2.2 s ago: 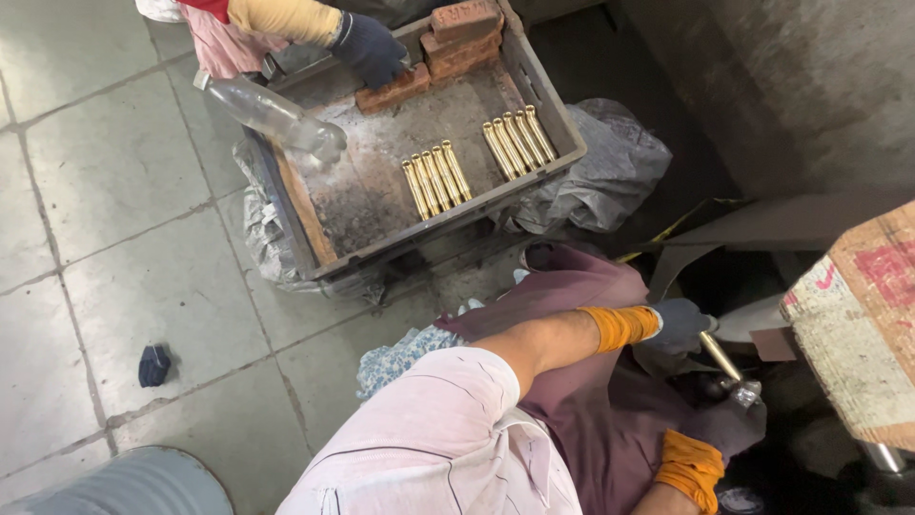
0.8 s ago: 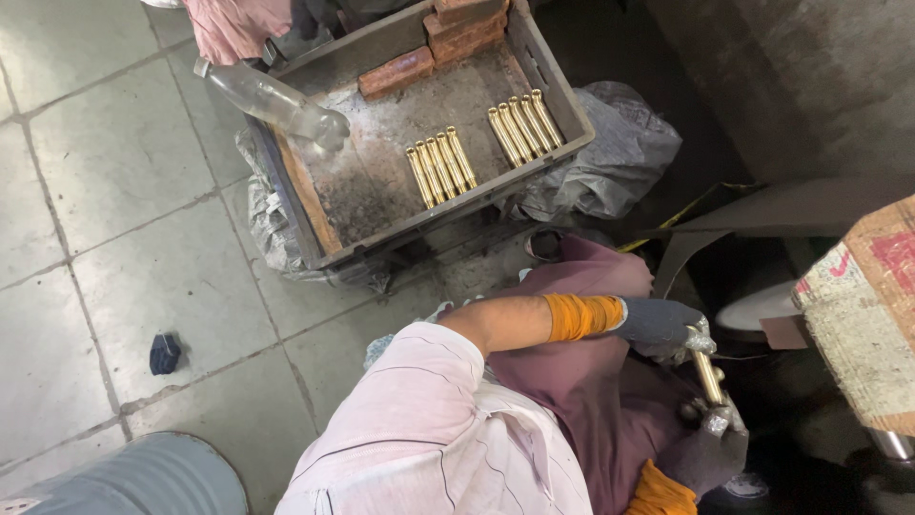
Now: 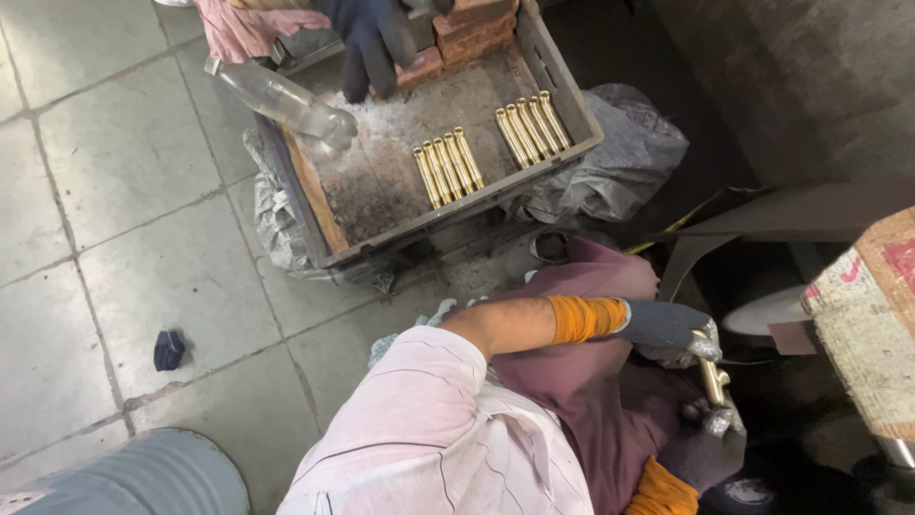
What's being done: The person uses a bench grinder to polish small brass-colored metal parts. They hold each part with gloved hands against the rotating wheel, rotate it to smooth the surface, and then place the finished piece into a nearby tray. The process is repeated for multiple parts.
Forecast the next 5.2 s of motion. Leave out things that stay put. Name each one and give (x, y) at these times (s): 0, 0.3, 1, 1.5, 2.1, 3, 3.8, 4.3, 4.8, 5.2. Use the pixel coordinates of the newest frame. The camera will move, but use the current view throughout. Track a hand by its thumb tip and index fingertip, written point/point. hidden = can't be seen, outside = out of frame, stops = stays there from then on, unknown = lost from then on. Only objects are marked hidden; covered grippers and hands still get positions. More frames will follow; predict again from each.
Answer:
brass lever handle: (712, 382) (710, 384) (706, 377) (704, 373) (693, 358) (654, 345) (662, 364) (669, 368) (660, 354) (655, 356)
left hand: (648, 306)/(630, 299) (645, 303)/(629, 294) (650, 309)/(637, 299) (709, 347)/(708, 351) (703, 329)/(702, 336) (642, 310)/(649, 310) (637, 319)/(646, 321) (650, 328)/(659, 333) (638, 331)/(661, 322) (620, 329)/(647, 319)
right hand: (726, 404)/(699, 403) (723, 405)/(697, 402) (719, 398)/(695, 394) (714, 392)/(691, 388) (701, 379)/(680, 371) (670, 377)/(675, 363) (695, 403)/(680, 390) (695, 412)/(685, 393) (679, 403)/(697, 392) (674, 405)/(703, 395)

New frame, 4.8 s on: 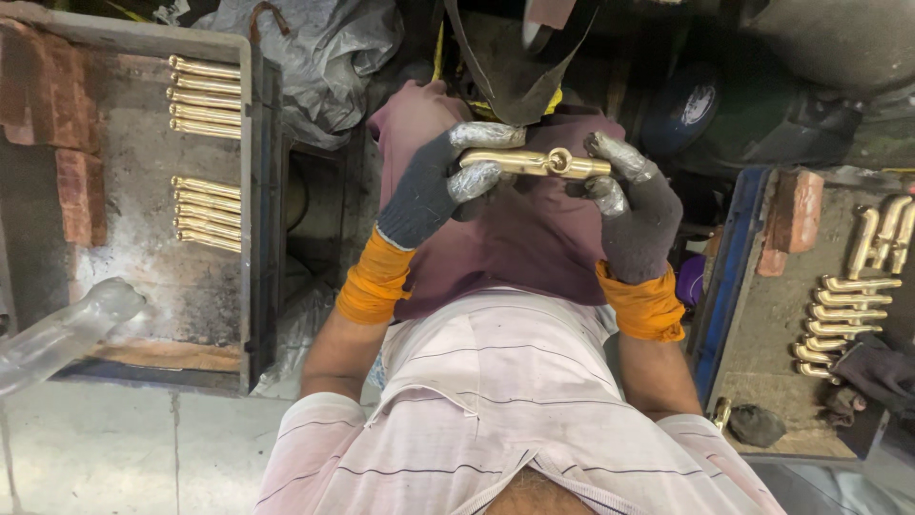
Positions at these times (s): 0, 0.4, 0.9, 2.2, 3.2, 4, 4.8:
brass lever handle: (536, 163) (533, 170) (537, 103) (518, 63) (526, 56) (503, 62) (511, 53)
left hand: (496, 172)/(506, 138) (487, 184)/(497, 148) (522, 115)/(522, 79) (492, 50)/(488, 60) (514, 37)/(495, 39) (475, 49)/(477, 39) (479, 57)/(479, 42)
right hand: (593, 180)/(603, 147) (589, 190)/(603, 151) (578, 118)/(572, 88) (555, 66)/(546, 70) (544, 61)/(528, 55) (540, 71)/(536, 59) (543, 66)/(543, 48)

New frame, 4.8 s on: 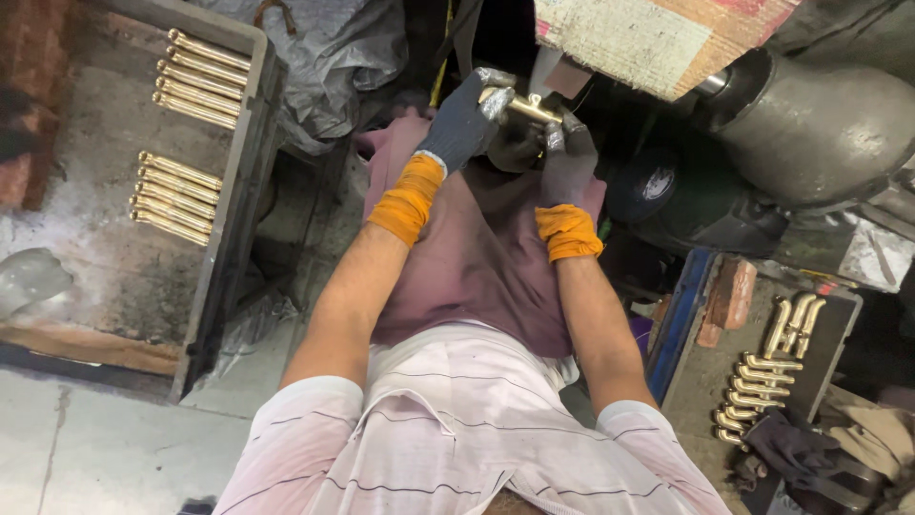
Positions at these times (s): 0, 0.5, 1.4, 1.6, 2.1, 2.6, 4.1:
brass lever handle: (528, 109) (519, 120) (521, 172) (524, 172) (523, 177) (524, 183) (535, 143)
left hand: (501, 104)/(503, 92) (503, 82)/(504, 92) (526, 101)/(536, 96) (468, 79)/(475, 73) (474, 79)/(482, 69) (510, 136)/(529, 126) (504, 150)/(522, 117)
right hand: (552, 126)/(554, 111) (548, 140)/(540, 137) (506, 233)/(530, 216) (503, 237)/(532, 218) (505, 241)/(532, 222) (539, 235)/(552, 209) (580, 161)/(578, 140)

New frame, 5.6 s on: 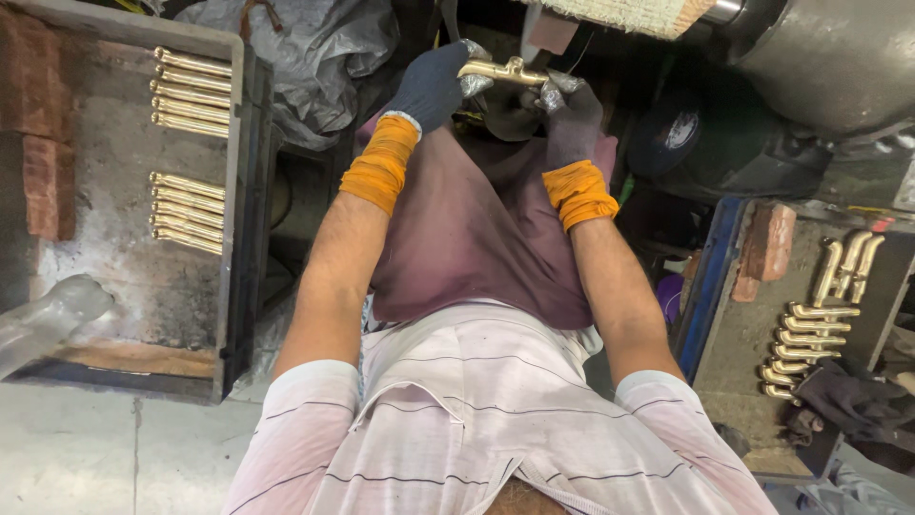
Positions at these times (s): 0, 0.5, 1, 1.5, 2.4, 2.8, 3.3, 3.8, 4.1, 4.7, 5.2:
brass lever handle: (505, 73) (522, 78) (515, 154) (519, 171) (524, 182) (509, 180) (500, 158) (537, 166) (532, 167) (524, 175) (518, 168)
left hand: (487, 80)/(482, 58) (497, 73)/(489, 76) (484, 164)/(494, 137) (484, 165)/(491, 150) (469, 183)/(485, 164) (476, 181)/(489, 160) (470, 174)/(477, 142) (506, 213)/(513, 176) (471, 161)/(474, 128) (421, 134)/(426, 104) (465, 130)/(473, 115)
right hand: (547, 84)/(545, 75) (555, 86)/(557, 74) (567, 170)/(580, 140) (568, 182)/(584, 155) (577, 190)/(594, 162) (547, 192)/(564, 156) (551, 179)/(552, 147) (532, 190)/(511, 171) (535, 188)/(511, 169) (542, 205)/(528, 167) (545, 193)/(537, 163)

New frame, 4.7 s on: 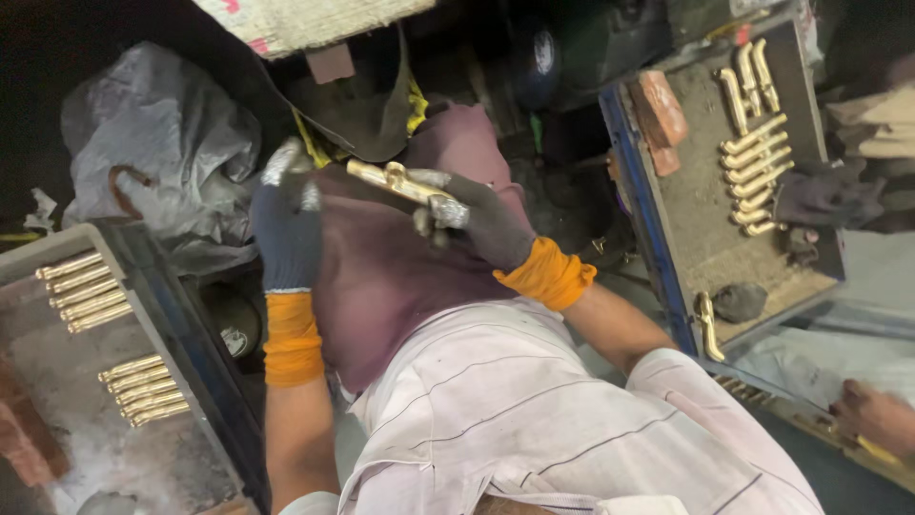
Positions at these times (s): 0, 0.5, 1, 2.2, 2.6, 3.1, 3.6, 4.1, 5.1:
brass lever handle: (403, 185) (399, 180) (371, 107) (350, 98) (342, 99) (351, 171) (368, 188) (239, 293) (5, 369)
left hand: (310, 189)/(299, 160) (339, 168)/(341, 150) (349, 91)/(349, 84) (342, 74)/(345, 76) (337, 63)/(339, 75) (352, 152)/(347, 141) (352, 180)/(340, 151) (287, 200)/(272, 181) (166, 256)/(161, 247)
right hand: (431, 204)/(406, 175) (432, 190)/(414, 165) (411, 102)/(400, 73) (404, 62)/(405, 82) (400, 61)/(391, 63) (425, 139)/(411, 111) (449, 176)/(447, 136) (445, 162)/(430, 131) (452, 156)/(447, 129)

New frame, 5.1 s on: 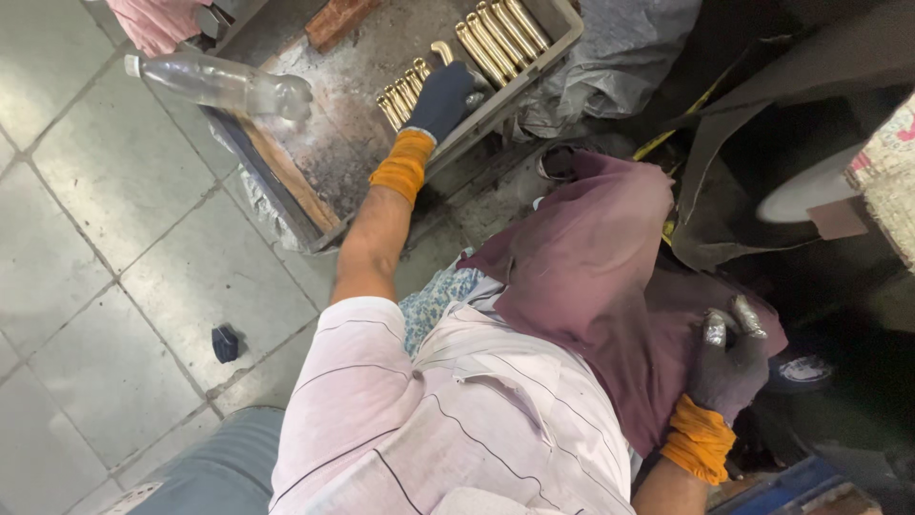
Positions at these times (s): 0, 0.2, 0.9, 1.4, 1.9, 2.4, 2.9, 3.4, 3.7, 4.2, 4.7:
left hand: (477, 95)/(482, 87) (483, 83)/(484, 67) (434, 30)/(439, 27) (445, 56)/(440, 38) (446, 40)/(438, 37) (447, 30)/(445, 17) (510, 94)/(511, 71) (629, 226)/(643, 202) (614, 234)/(638, 200) (634, 236)/(648, 224) (643, 234)/(652, 218)
right hand: (715, 316)/(738, 302) (717, 318)/(739, 302) (718, 315)/(738, 302) (714, 322)/(736, 307) (711, 318)/(733, 306) (715, 308)/(738, 295) (800, 356)/(804, 343) outside outside outside outside

